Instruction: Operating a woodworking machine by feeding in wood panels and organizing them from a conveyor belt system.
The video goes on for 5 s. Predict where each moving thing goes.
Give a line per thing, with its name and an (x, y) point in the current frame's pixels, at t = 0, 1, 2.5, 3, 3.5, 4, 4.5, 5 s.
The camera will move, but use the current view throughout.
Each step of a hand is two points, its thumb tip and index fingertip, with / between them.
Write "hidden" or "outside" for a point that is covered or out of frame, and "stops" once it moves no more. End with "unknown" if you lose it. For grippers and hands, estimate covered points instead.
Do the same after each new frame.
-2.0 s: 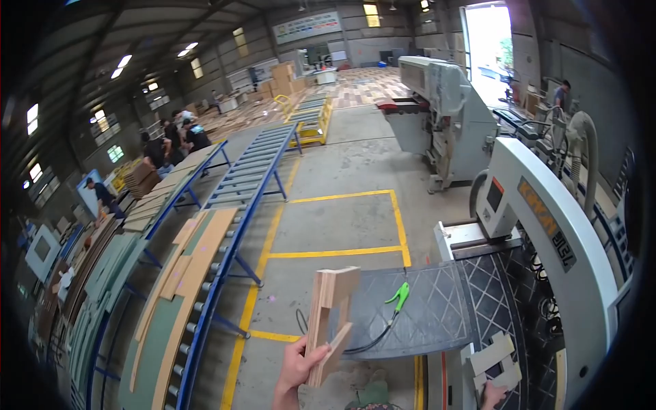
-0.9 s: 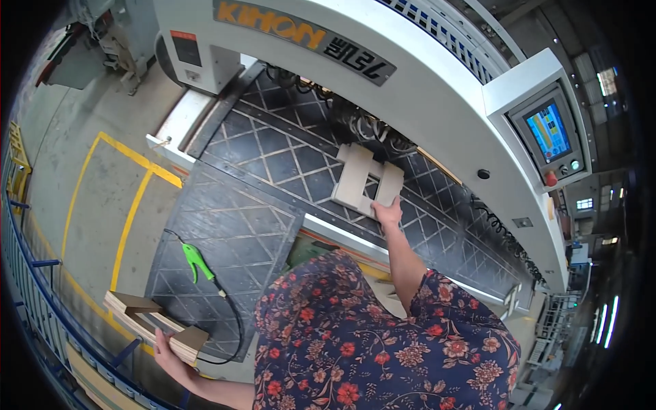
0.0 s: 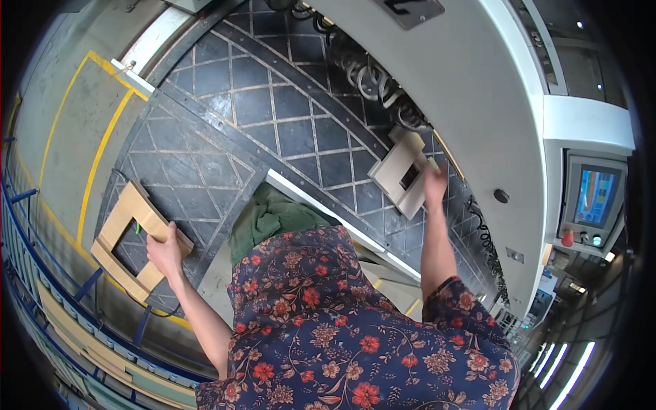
tan wooden frame: (139, 241) (139, 245) (146, 223) (152, 219) (144, 221) (141, 243) (144, 245) (138, 241)
grey-beige wooden frame: (404, 172) (407, 177) (407, 177) (407, 177) (408, 178) (419, 176) (427, 169) (426, 165)
metal pneumatic clamp cylinder: hidden (424, 125) (443, 150) (448, 157) stops
left hand: (172, 224)/(153, 233) (162, 222)/(145, 229) (158, 218)/(145, 220) (151, 233)/(138, 234) (166, 205)/(153, 207) (164, 215)/(147, 219) stops
right hand: (423, 164)/(433, 159) (444, 122)/(451, 111) (454, 147)/(456, 138) (457, 156)/(461, 148) (410, 189)/(420, 188) (421, 178)/(423, 180) (432, 171)/(434, 172) (433, 168)/(440, 172)

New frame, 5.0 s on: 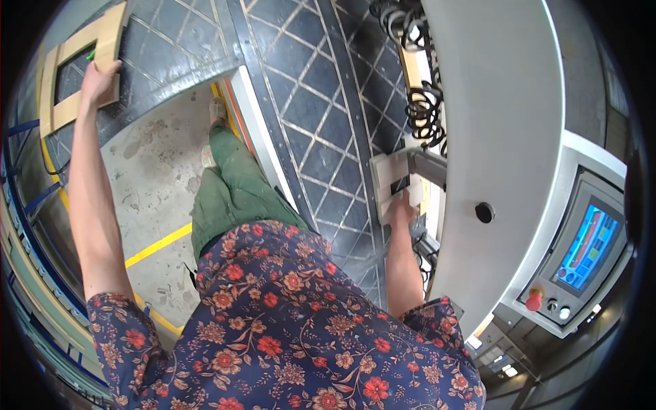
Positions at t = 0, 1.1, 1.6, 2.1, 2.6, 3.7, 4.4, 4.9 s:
tan wooden frame: (81, 70) (275, 20) (282, 4) outside outside outside stops
left hand: (119, 62)/(104, 60) (241, 71)/(252, 59) (267, 25)/outside (334, 9)/outside outside (255, 112)/(255, 79) (243, 119)/(241, 90) (117, 137)/(102, 130)
right hand: (402, 193)/(406, 202) (326, 155)/(330, 149) (322, 153)/(324, 147) (329, 150)/(326, 150) (328, 154)/(325, 152) (438, 312)/(441, 312) (321, 215)/(318, 213) (313, 196)/(313, 205)

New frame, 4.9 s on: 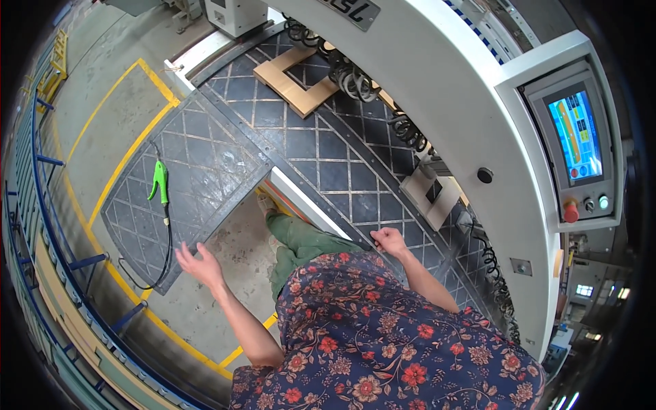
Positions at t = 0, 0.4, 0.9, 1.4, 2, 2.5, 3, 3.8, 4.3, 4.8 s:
green air blow gun with hose: (160, 181) (160, 181) (160, 181) (186, 178) (207, 149) (204, 136) (164, 243) (338, 197) (388, 207) (371, 199)
left hand: (202, 244)/(187, 242) (211, 234)/(183, 241) (203, 221)/(177, 223) (195, 183)/(189, 183) (217, 177)/(197, 157) (158, 226)/(142, 217) (163, 196)/(153, 182) unknown
right hand: (372, 233)/(375, 240) (375, 231)/(382, 242) (368, 230)/(375, 237) (307, 182)/(304, 183) (208, 142)/(203, 156) (203, 138)/(207, 148) (169, 260)/(177, 255) (317, 187)/(319, 184) (369, 186)/(367, 185) (350, 184)/(350, 176)

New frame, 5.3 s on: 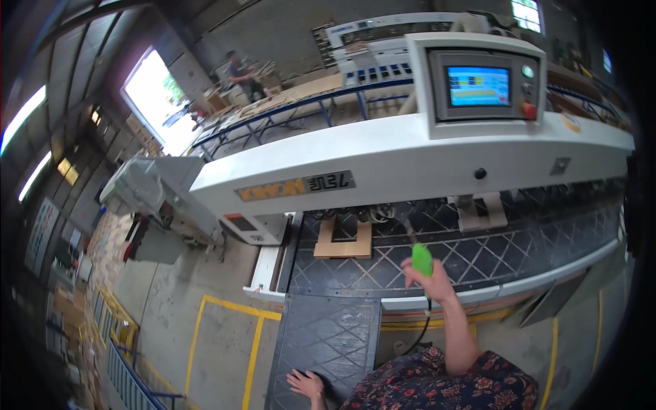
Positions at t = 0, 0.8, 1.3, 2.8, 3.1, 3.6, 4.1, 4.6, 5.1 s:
green air blow gun with hose: (421, 260) (366, 379) (361, 368) (373, 365) (382, 368) (450, 310) (438, 312) (427, 306) (395, 332)
right hand: (407, 274)/(403, 272) (377, 382)/(371, 379) (372, 375)/(369, 371) (387, 383)/(380, 381) (399, 379)/(405, 367) (453, 329)/(465, 325) (436, 323)/(444, 321) (425, 318)/(433, 315) (398, 340)/(406, 336)

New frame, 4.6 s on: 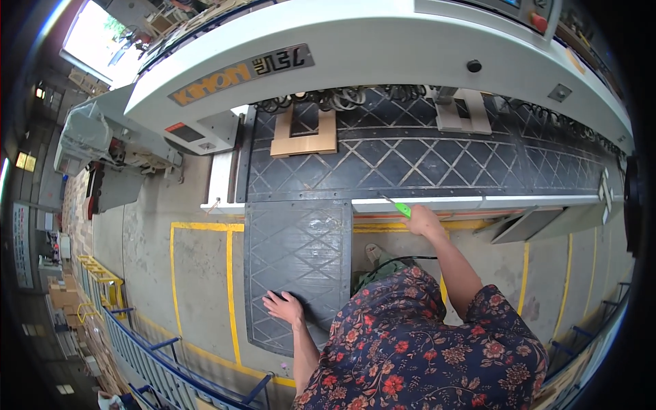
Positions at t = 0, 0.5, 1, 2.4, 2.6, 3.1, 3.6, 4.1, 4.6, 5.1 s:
green air blow gun with hose: (404, 209) (372, 238) (372, 240) (369, 247) stops
right hand: (403, 223)/(411, 219) (374, 247)/(383, 243) (374, 250)/(383, 246) (371, 258)/(377, 254) stops

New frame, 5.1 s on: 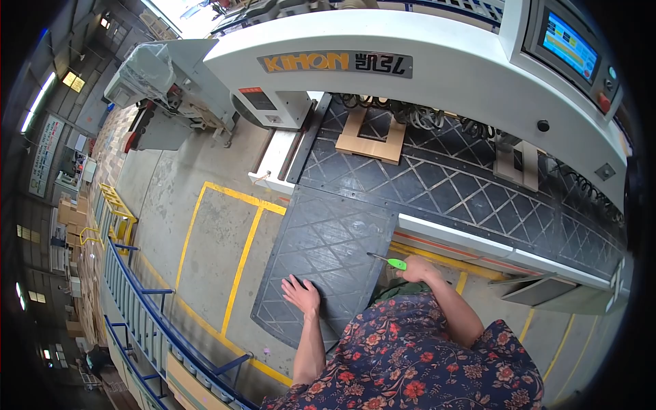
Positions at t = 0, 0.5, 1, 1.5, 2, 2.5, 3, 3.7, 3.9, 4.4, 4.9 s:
tan wooden frame: (372, 132) (372, 132) (372, 132) (372, 132) (372, 132) (372, 132) (372, 132) (371, 133) (371, 150) (367, 173) (367, 173)
grey-beige wooden frame: (517, 163) (517, 163) (517, 163) (517, 163) (516, 165) (517, 164) (514, 162) (510, 191) stops
green air blow gun with hose: (397, 263) (346, 270) (283, 259) stops
right hand: (398, 274)/(404, 271) (348, 283)/(361, 276) (379, 273)/(382, 265) (484, 242)/(484, 240) (495, 173)/(510, 163) (497, 167)/(515, 159) (498, 173)/(514, 160) (382, 165)/(384, 146) (377, 190)/(379, 172) (454, 126)/(462, 113) (445, 129)/(454, 119)

